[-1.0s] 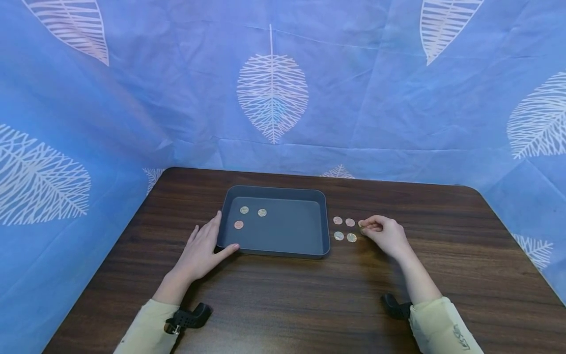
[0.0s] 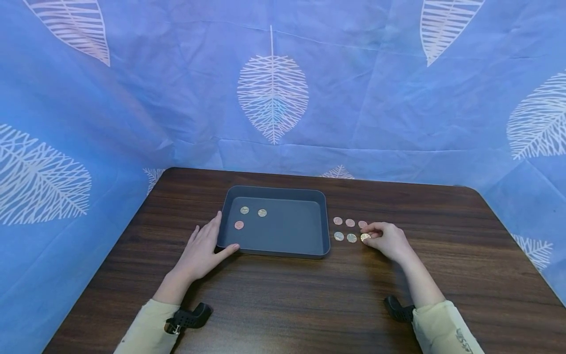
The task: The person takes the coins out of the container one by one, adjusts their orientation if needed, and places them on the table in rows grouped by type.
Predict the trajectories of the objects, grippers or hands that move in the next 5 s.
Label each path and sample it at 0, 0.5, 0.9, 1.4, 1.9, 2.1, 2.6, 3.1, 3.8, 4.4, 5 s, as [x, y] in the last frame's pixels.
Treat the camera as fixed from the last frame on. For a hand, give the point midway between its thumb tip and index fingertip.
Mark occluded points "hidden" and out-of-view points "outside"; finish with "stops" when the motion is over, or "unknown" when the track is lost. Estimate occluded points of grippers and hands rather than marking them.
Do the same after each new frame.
right hand: [369, 236] [369, 237] [369, 237] [367, 233] [351, 222] [339, 216] [295, 212] [275, 210] [265, 209] [265, 212] [265, 214]

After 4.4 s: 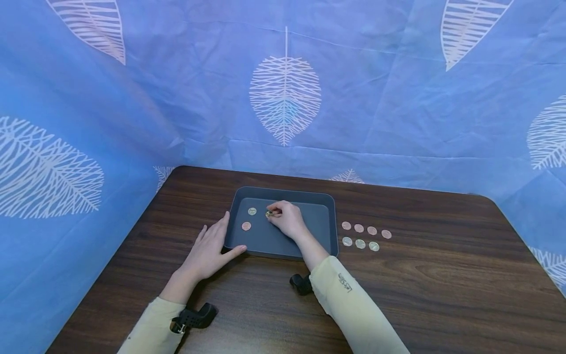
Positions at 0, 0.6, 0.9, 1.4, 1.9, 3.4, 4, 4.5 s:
gold coin: [269, 214] [269, 217] [271, 217] [270, 218] [272, 218] [336, 225] [368, 227] [381, 236]
right hand: [273, 214] [273, 216] [274, 217] [273, 219] [275, 220] [342, 224] [373, 225] [387, 233]

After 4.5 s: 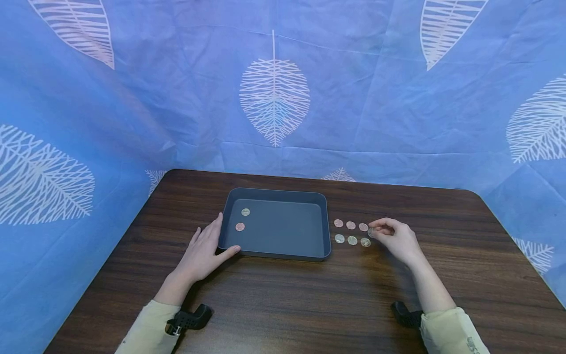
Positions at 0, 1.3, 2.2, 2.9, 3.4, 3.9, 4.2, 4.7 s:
gold coin: [371, 232] [380, 242] stops
right hand: [377, 228] [386, 241] [385, 241] [366, 229] [339, 227] [311, 227] [297, 228] [278, 227]

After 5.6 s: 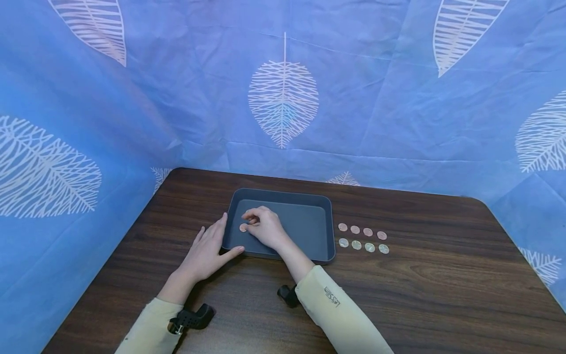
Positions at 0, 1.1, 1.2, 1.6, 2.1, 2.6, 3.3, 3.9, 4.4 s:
copper coin: [243, 227] [243, 228] [243, 228] [243, 229] [245, 230] [243, 231] [260, 226] [287, 224] [314, 218]
right hand: [249, 222] [247, 228] [247, 229] [248, 229] [249, 231] [247, 230] [265, 224] [294, 221] [321, 215]

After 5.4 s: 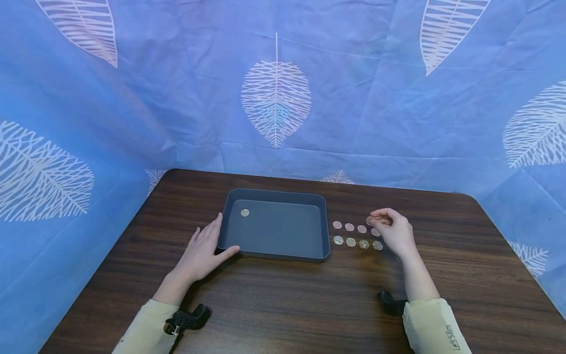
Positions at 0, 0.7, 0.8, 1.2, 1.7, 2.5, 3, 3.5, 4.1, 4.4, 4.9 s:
copper coin: [371, 220] [386, 229] [388, 230] [388, 233] stops
right hand: [376, 217] [393, 224] [393, 226] [396, 230] [398, 232] [396, 232] [396, 232] [398, 225] [359, 210] [327, 207] [296, 207]

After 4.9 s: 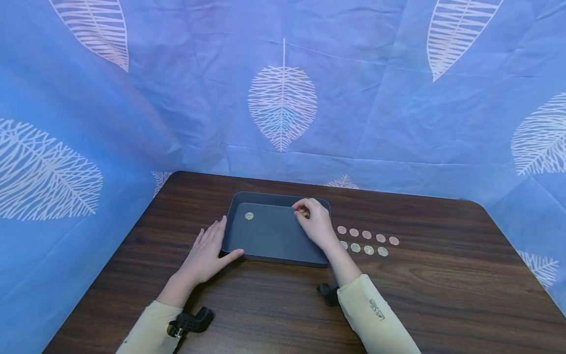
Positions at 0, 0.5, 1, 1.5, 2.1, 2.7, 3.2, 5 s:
gold coin: [249, 215] [249, 215] [249, 215] [249, 215] [248, 216] [248, 221] [248, 221] [302, 223]
right hand: [300, 210] [277, 212] [259, 211] [254, 213] [253, 216] [254, 221] [254, 220] [309, 222]

